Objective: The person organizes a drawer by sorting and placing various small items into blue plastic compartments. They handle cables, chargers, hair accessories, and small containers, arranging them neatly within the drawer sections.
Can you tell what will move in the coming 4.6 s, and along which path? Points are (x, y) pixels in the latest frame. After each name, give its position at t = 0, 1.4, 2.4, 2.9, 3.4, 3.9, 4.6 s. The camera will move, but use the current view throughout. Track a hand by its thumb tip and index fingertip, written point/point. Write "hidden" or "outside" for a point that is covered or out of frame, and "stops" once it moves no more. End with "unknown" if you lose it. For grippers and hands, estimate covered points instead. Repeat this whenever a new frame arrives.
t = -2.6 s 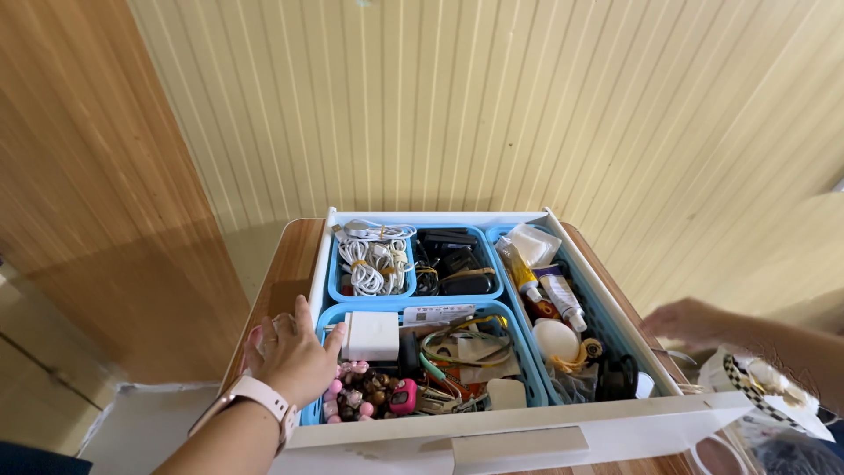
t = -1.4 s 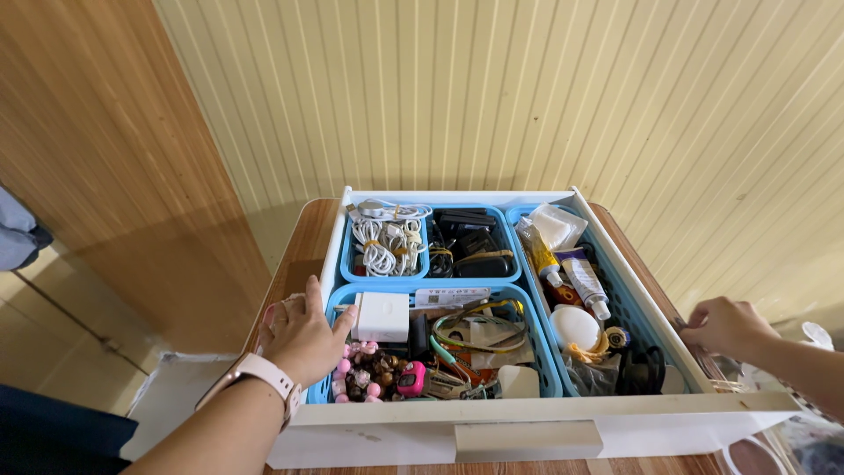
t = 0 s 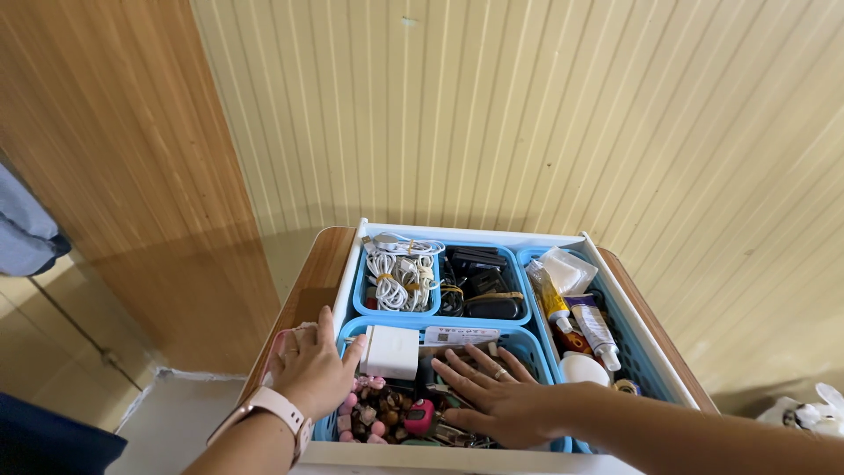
left hand: (360, 339)/(321, 308) (373, 349)/(322, 310) (371, 347)/(321, 311) (376, 345)/(322, 305) (444, 316)/(419, 270) (443, 326)/(425, 272) (440, 325)/(424, 272)
right hand: (447, 413)/(436, 362) (460, 359)/(456, 330) (453, 361)/(453, 333) (462, 362)/(458, 329) (575, 271)/(566, 264) (609, 311)/(599, 292) (664, 289)/(646, 292)

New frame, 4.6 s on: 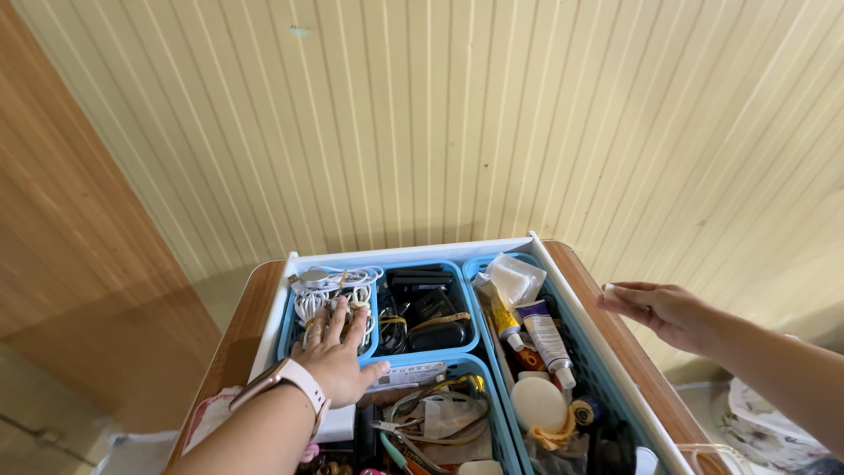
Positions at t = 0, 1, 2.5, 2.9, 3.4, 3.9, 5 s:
thin yellow rubber band: hidden hidden hidden hidden (692, 292) (433, 297) (330, 383)
left hand: (383, 366)/(362, 304) (387, 364)/(367, 304) (380, 364)/(358, 308) (360, 350)/(331, 296) (349, 343)/(319, 297) (400, 292)/(415, 304) (323, 364)/(343, 320)
right hand: (625, 283)/(608, 287) (612, 313)/(606, 309) (675, 437)/(663, 439) (698, 390)/(704, 406) (712, 273)/(697, 271) (455, 287)/(427, 291) (572, 293)/(561, 296)

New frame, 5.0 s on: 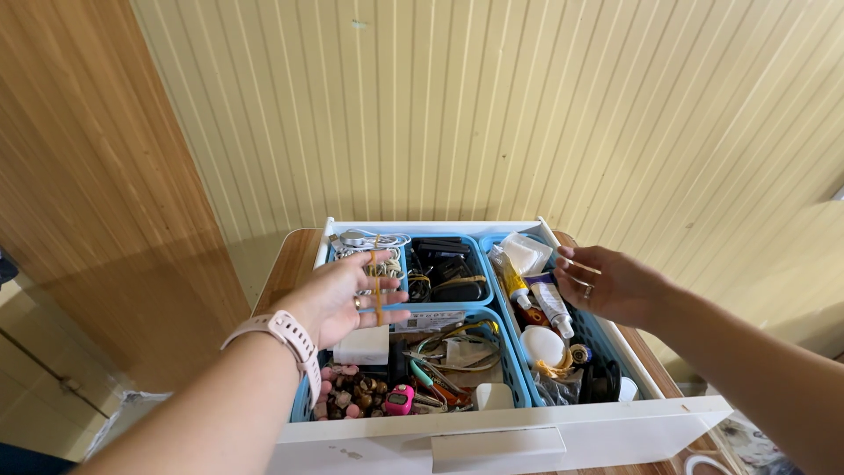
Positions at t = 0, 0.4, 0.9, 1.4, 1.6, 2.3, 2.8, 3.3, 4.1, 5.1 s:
thin yellow rubber band: (378, 302) (346, 324) (326, 334) (373, 325) (392, 322) (461, 309) (488, 307) (482, 298) (486, 300) (495, 288)
left hand: (377, 283)/(388, 257) (361, 296)/(338, 284) (331, 317)/(324, 317) (332, 272)/(345, 288) (338, 268)/(341, 294) (477, 280)/(466, 312) (432, 293)/(417, 291) (431, 284)/(405, 274) (451, 271)/(443, 273) (478, 288)/(474, 287)
right hand: (572, 252)/(562, 255) (583, 258)/(575, 263) (570, 257)/(560, 261) (566, 253)/(556, 257) (574, 252)/(565, 256) (485, 301)/(470, 297) (500, 283)/(495, 299) (503, 281)/(499, 298) (508, 279)/(503, 297) (508, 272)/(502, 290)

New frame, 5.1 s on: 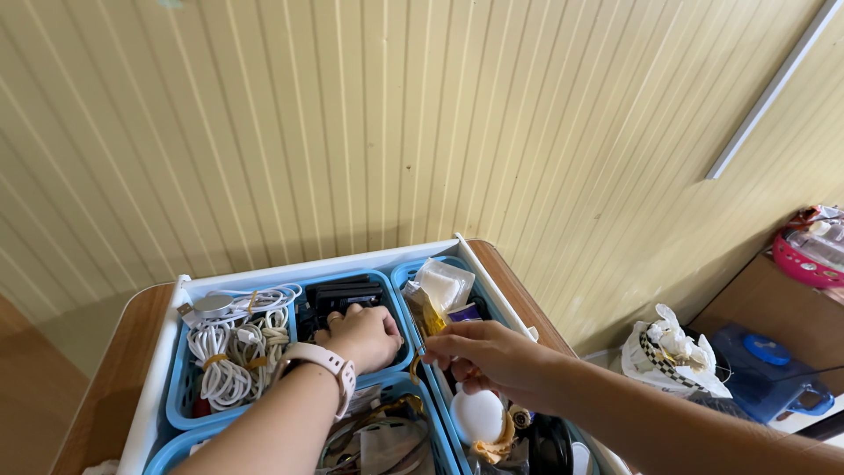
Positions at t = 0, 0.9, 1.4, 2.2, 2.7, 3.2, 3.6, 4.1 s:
wide tan rubber band: hidden (338, 401) (343, 423) (348, 392) (357, 385) (383, 397) (391, 381) (347, 364)
left hand: (399, 346)/(394, 344) (342, 316)/(348, 322) (339, 341)/(351, 334) (304, 363)/(323, 373) (324, 397)/(327, 391) (354, 412)/(347, 404) (348, 413)/(342, 410) (267, 321)/(286, 328)
right hand: (431, 337)/(427, 360) (381, 310)/(370, 326) (361, 358)/(345, 400) (375, 372)/(392, 389) (410, 325)/(425, 366) (398, 345)/(388, 368) (420, 315)/(421, 350) (399, 364)/(389, 396)

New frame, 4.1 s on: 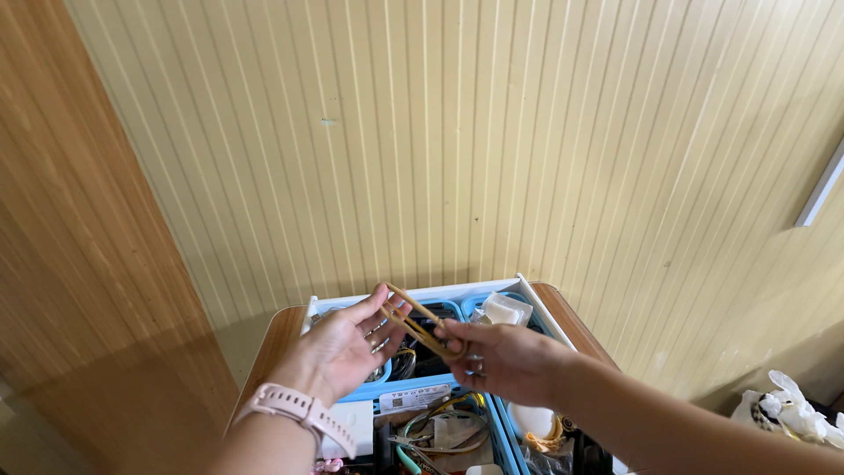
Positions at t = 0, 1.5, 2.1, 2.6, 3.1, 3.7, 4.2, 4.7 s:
wide tan rubber band: (422, 323) (417, 361) (412, 373) (405, 368) (405, 340) (414, 323) (418, 312) (410, 315)
left hand: (382, 287)/(390, 294) (403, 295)/(439, 332) (406, 324)/(419, 337) (407, 350)/(412, 350) (398, 336)/(404, 330) (410, 324)/(407, 321) (418, 311)/(414, 311) (400, 315)/(391, 302)
right hand: (452, 321)/(446, 340) (419, 342)/(414, 324) (419, 368)/(407, 357) (424, 356)/(420, 349) (417, 328)/(410, 332) (425, 321)/(420, 323) (432, 308)/(428, 310) (416, 335)/(408, 307)

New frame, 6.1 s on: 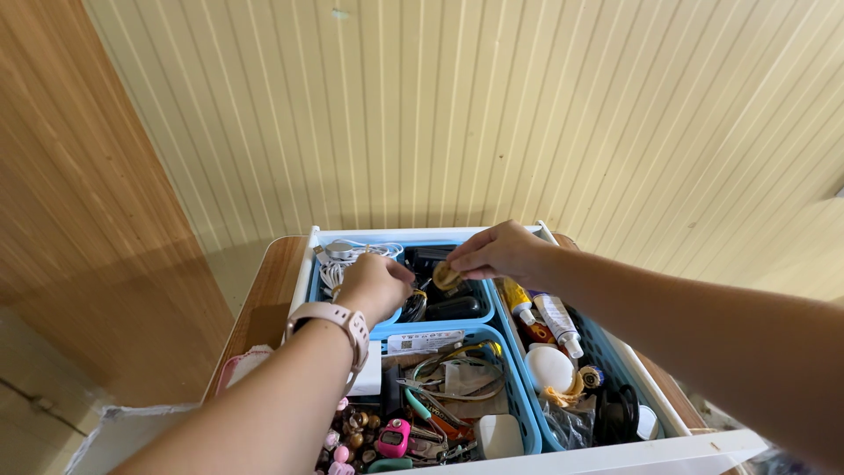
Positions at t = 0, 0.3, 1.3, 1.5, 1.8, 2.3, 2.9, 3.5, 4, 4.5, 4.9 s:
wide tan rubber band: (446, 276) (424, 305) (428, 315) (427, 312) (425, 311) hidden hidden hidden hidden hidden hidden
left hand: (408, 292)/(412, 282) (388, 298)/(398, 293) (399, 346)/(411, 316) (400, 346)/(418, 321) (410, 349)/(425, 319) (413, 333)/(419, 299) (429, 299)/(437, 269) (428, 297)/(426, 308) (448, 303)/(428, 311) (423, 285)/(425, 292) (453, 322)/(435, 329)
right hand: (458, 266)/(452, 260) (435, 296)/(426, 289) (441, 325)/(432, 316) (436, 315)/(429, 317) (434, 314)/(429, 313) (452, 332)/(435, 315) (527, 281)/(509, 286) (584, 264)/(564, 272) (586, 275)/(568, 280) (591, 290)/(571, 293) (577, 325)/(561, 329)

